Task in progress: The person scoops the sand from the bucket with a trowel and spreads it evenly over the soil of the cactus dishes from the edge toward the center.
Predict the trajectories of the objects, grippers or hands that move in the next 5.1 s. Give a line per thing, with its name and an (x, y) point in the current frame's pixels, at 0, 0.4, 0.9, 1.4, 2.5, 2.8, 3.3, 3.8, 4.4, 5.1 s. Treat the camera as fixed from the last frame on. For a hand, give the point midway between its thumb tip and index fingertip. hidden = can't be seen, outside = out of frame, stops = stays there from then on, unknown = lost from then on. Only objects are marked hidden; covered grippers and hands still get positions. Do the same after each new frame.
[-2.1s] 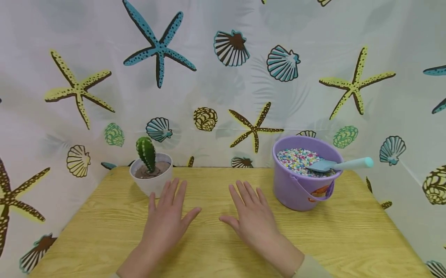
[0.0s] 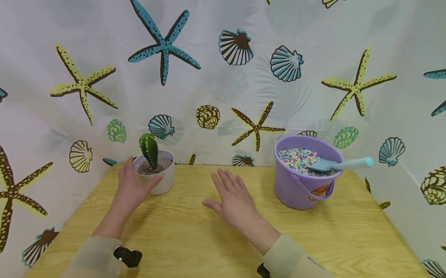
cactus in white pot: (154, 168) (155, 168) (155, 169) hidden (166, 172) (172, 174) (186, 178) (195, 180) (206, 182) (217, 185)

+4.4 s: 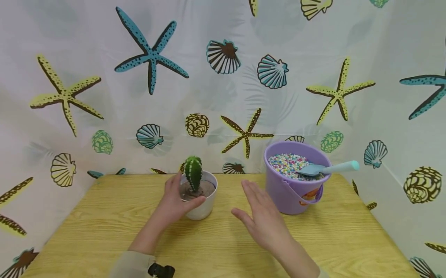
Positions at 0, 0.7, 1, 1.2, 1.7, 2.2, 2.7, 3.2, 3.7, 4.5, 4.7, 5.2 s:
cactus in white pot: (197, 191) (209, 193) (215, 193) (217, 193) (226, 197) (231, 198) (235, 200) (236, 204) stops
left hand: (184, 179) (194, 181) (199, 181) (203, 181) (210, 185) (216, 186) (219, 187) (220, 190) stops
right hand: (225, 188) (240, 183) (249, 179) (255, 177) (269, 172) (287, 166) (302, 157) (313, 155) (312, 158) (312, 168) (313, 167) (316, 162)

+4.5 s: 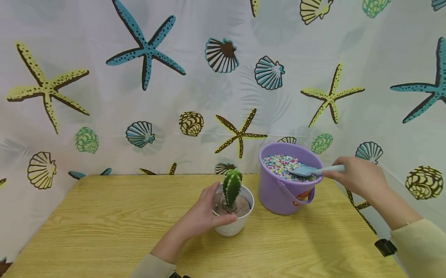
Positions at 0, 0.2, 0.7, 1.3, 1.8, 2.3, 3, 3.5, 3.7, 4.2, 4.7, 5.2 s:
light blue plastic trowel: (321, 171) (321, 171) (322, 168) (320, 167) (316, 166) (312, 165) (305, 163) (304, 162) (304, 161) (311, 163) (312, 166) (311, 167)
right hand: (305, 169) (306, 168) (309, 163) (307, 165) (303, 164) (296, 164) (287, 163) (289, 163) (290, 161) (297, 163) (298, 166) (298, 168)

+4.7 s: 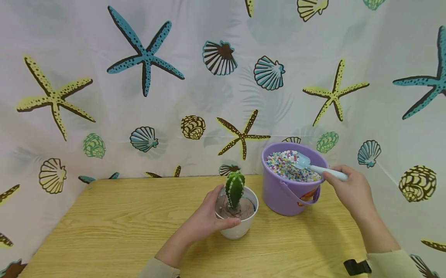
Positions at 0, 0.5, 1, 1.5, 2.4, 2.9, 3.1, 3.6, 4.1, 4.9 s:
light blue plastic trowel: (316, 168) (314, 170) (313, 171) (312, 171) (313, 171) (308, 173) (304, 174) (293, 178) (285, 184) (279, 193)
right hand: (303, 168) (302, 170) (300, 172) (301, 173) (302, 172) (297, 173) (294, 174) (287, 178) (278, 184) (273, 190)

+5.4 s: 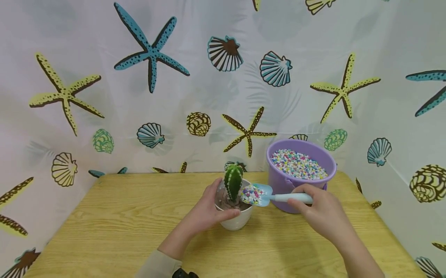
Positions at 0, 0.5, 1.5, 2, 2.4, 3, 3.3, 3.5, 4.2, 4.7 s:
cactus in white pot: (234, 199) (234, 199) (234, 199) (235, 200) (237, 200) (240, 200) (241, 201) (241, 201) stops
left hand: (218, 187) (219, 187) (216, 188) (217, 188) (220, 188) (223, 188) (223, 188) (224, 188) stops

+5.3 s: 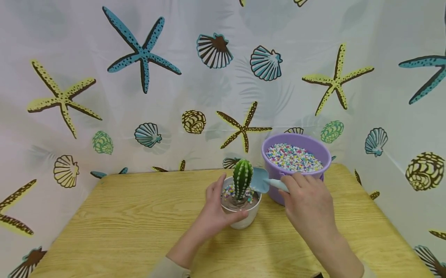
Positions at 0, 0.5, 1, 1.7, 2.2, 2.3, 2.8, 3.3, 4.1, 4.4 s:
light blue plastic trowel: (271, 182) (271, 181) (275, 179) (293, 166) (312, 156) (314, 156) (320, 157) (320, 159) (317, 163) (314, 163)
right hand: (264, 182) (264, 181) (270, 179) (288, 169) (304, 158) (305, 158) (310, 158) (310, 160) (305, 162) (303, 162)

